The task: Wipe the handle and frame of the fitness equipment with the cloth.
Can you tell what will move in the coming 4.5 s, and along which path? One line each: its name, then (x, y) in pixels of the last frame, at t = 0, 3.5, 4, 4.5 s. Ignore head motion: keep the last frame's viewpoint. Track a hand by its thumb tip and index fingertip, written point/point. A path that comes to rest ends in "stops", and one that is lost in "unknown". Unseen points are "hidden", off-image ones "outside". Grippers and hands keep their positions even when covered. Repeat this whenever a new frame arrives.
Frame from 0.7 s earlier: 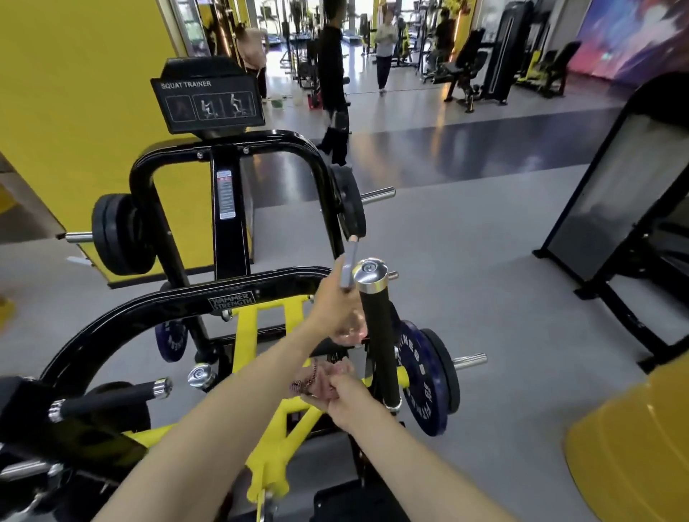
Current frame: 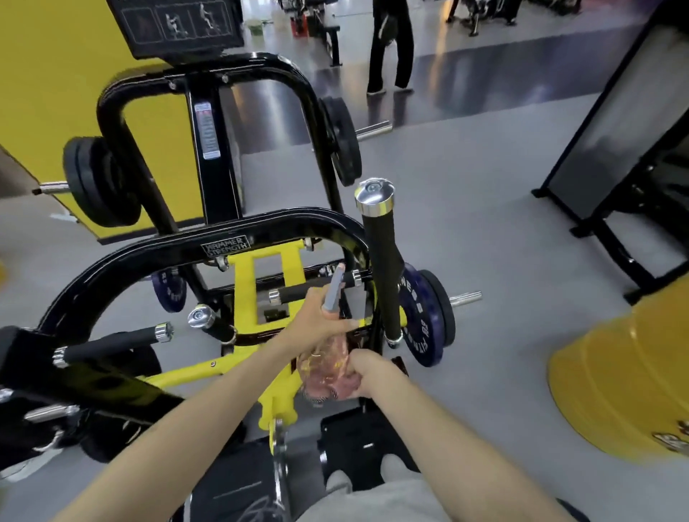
clear pink spray bottle with grey trigger: (326, 350) (349, 257) (363, 250) (366, 251)
pink cleaning cloth: (336, 384) (378, 241) (408, 253) (395, 255)
left hand: (358, 319)/(346, 304) (357, 233)/(353, 207) (364, 225)/(359, 207) (366, 228)/(357, 209)
right hand: (344, 365)/(334, 370) (388, 244)/(370, 241) (416, 238)/(408, 250) (413, 277)/(394, 254)

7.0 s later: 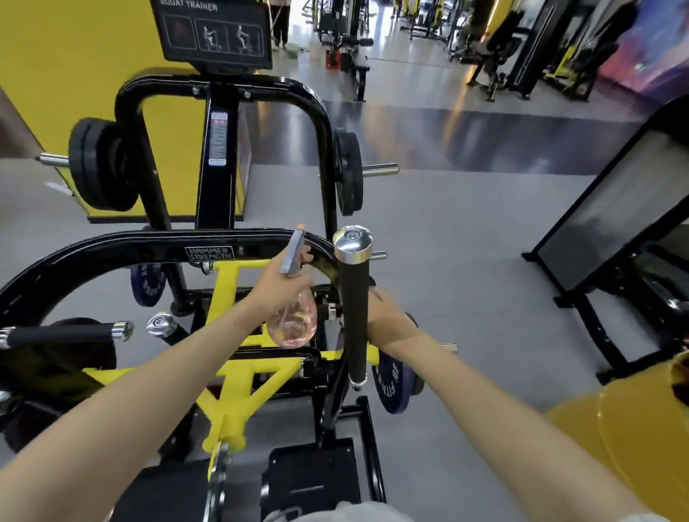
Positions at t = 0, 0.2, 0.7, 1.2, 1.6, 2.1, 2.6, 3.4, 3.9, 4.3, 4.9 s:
clear pink spray bottle with grey trigger: (292, 310) (285, 337) (281, 374) (280, 389) (275, 385) (284, 386) (302, 404) (310, 399) (315, 394) (320, 397) (324, 412)
pink cleaning cloth: hidden hidden (313, 405) hidden hidden hidden (344, 309) (356, 337) (338, 346) (340, 350) (312, 334)
left hand: (310, 278)/(308, 248) (307, 310)/(315, 282) (304, 348)/(307, 319) (314, 346)/(306, 331) (313, 348)/(315, 328) (297, 353)/(305, 361) (347, 310)/(338, 308) (347, 350)/(366, 331) (348, 351)/(346, 363) (331, 334)/(339, 336) (305, 335)/(318, 324)
right hand: (367, 297)/(364, 295) (389, 332)/(389, 332) (320, 390)/(314, 365) (276, 371)/(284, 353) (276, 354)/(275, 346) (281, 351)/(289, 352) (300, 380)/(313, 379) (316, 386)/(321, 371) (335, 374)/(320, 389) (325, 390)/(323, 377) (321, 403)/(323, 387)

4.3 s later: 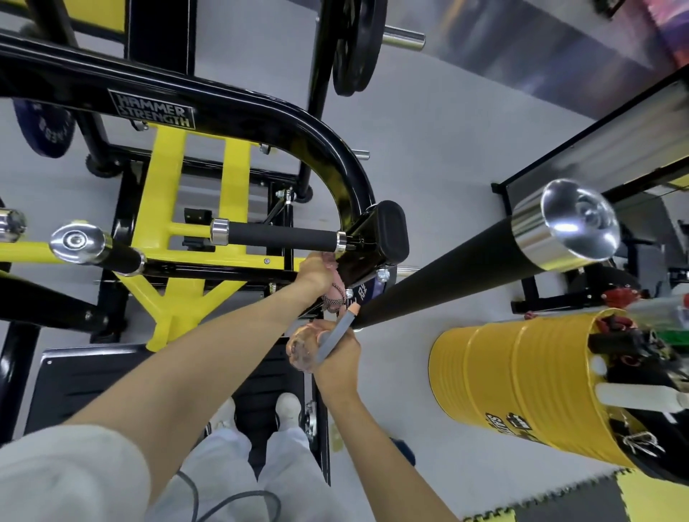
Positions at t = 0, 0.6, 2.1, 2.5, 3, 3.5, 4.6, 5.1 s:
clear pink spray bottle with grey trigger: (312, 344) (314, 364) (90, 462) outside outside hidden hidden hidden
pink cleaning cloth: (334, 284) (314, 272) (119, 467) (46, 419) outside outside outside outside
left hand: (326, 263)/(335, 267) (303, 270)/(323, 261) (139, 444)/(96, 369) outside outside outside unknown
right hand: (318, 336)/(318, 321) (313, 352)/(316, 333) (68, 363)/(78, 364) outside outside outside outside outside

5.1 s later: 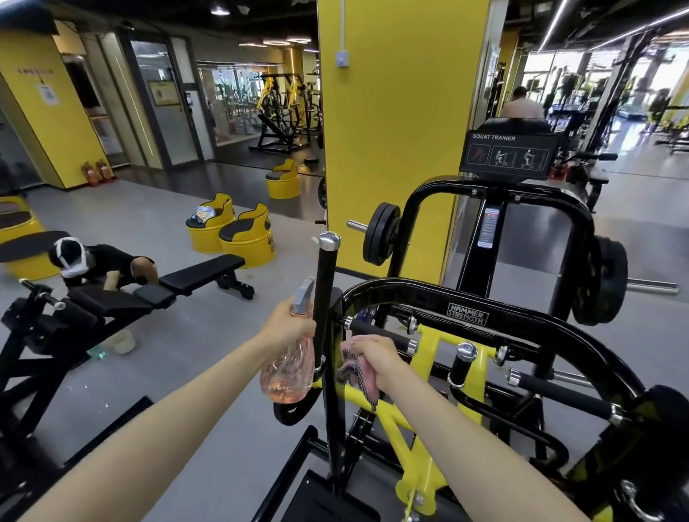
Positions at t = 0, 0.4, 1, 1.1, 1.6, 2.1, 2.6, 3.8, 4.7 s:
clear pink spray bottle with grey trigger: (290, 361) (269, 403) (261, 401) (259, 391) (297, 277) (316, 277) (319, 278) (334, 285) (334, 285)
pink cleaning cloth: (360, 372) (357, 396) (331, 396) (334, 393) (339, 362) (348, 360) (343, 354) (329, 372) (355, 363)
left hand: (313, 332)/(310, 319) (290, 385)/(289, 372) (284, 390)/(297, 376) (282, 378)/(297, 361) (319, 265)/(317, 247) (341, 267)/(340, 249) (344, 268)/(338, 269) (324, 364)/(329, 351) (342, 322)/(349, 329)
right hand: (349, 353)/(346, 345) (347, 371)/(348, 368) (328, 376)/(326, 371) (332, 372)/(331, 369) (335, 340)/(338, 336) (346, 334)/(350, 334) (344, 335)/(342, 330) (343, 373)/(331, 351) (374, 359)/(374, 361)

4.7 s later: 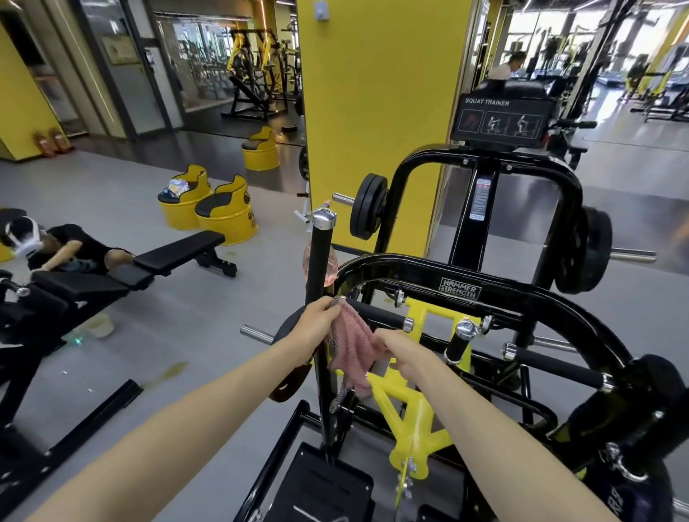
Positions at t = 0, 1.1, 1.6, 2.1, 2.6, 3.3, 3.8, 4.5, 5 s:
pink cleaning cloth: (353, 347) (377, 350) (366, 310) (397, 293) (415, 268) (408, 279) (419, 285) (417, 283) (408, 295)
left hand: (338, 305)/(346, 312) (348, 308)/(349, 307) (402, 267)/(387, 279) (403, 234)/(397, 241) (395, 208)/(383, 229) (418, 226)/(409, 240) (391, 255)/(376, 250) (411, 241)/(407, 240) (406, 236)/(410, 232)
right hand: (372, 341)/(373, 344) (384, 349)/(396, 356) (390, 341)/(389, 330) (400, 280)/(395, 290) (427, 245)/(415, 256) (427, 257)/(439, 258) (457, 261)/(442, 242) (418, 244)/(417, 237) (423, 248)/(415, 232)

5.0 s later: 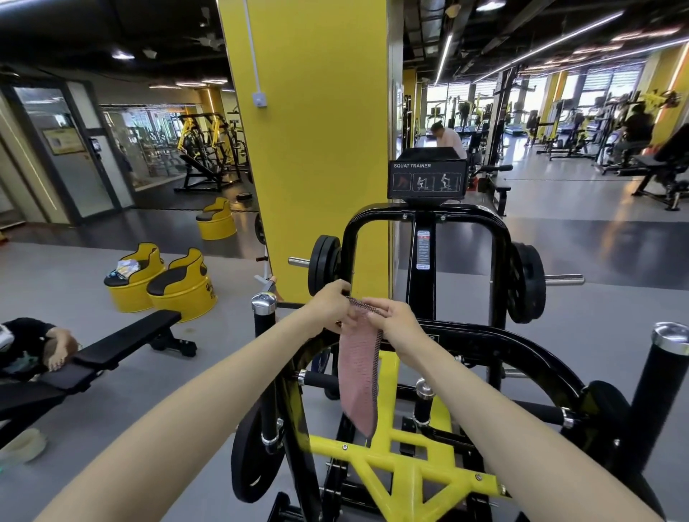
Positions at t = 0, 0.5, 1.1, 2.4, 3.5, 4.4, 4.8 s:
pink cleaning cloth: (360, 366) (365, 353) (358, 333) (388, 364) (342, 312) (300, 308) (275, 326)
left hand: (349, 307)/(354, 301) (381, 306)/(375, 315) (315, 277)/(325, 272) (375, 357)/(372, 352) (349, 298)/(343, 294) (286, 299)/(288, 305) (260, 319)/(278, 297)
right hand: (367, 316)/(357, 301) (366, 341)/(364, 322) (382, 368)/(381, 373) (409, 372)/(404, 354) (343, 307)/(332, 296) (267, 323)/(263, 327) (256, 329)/(266, 322)

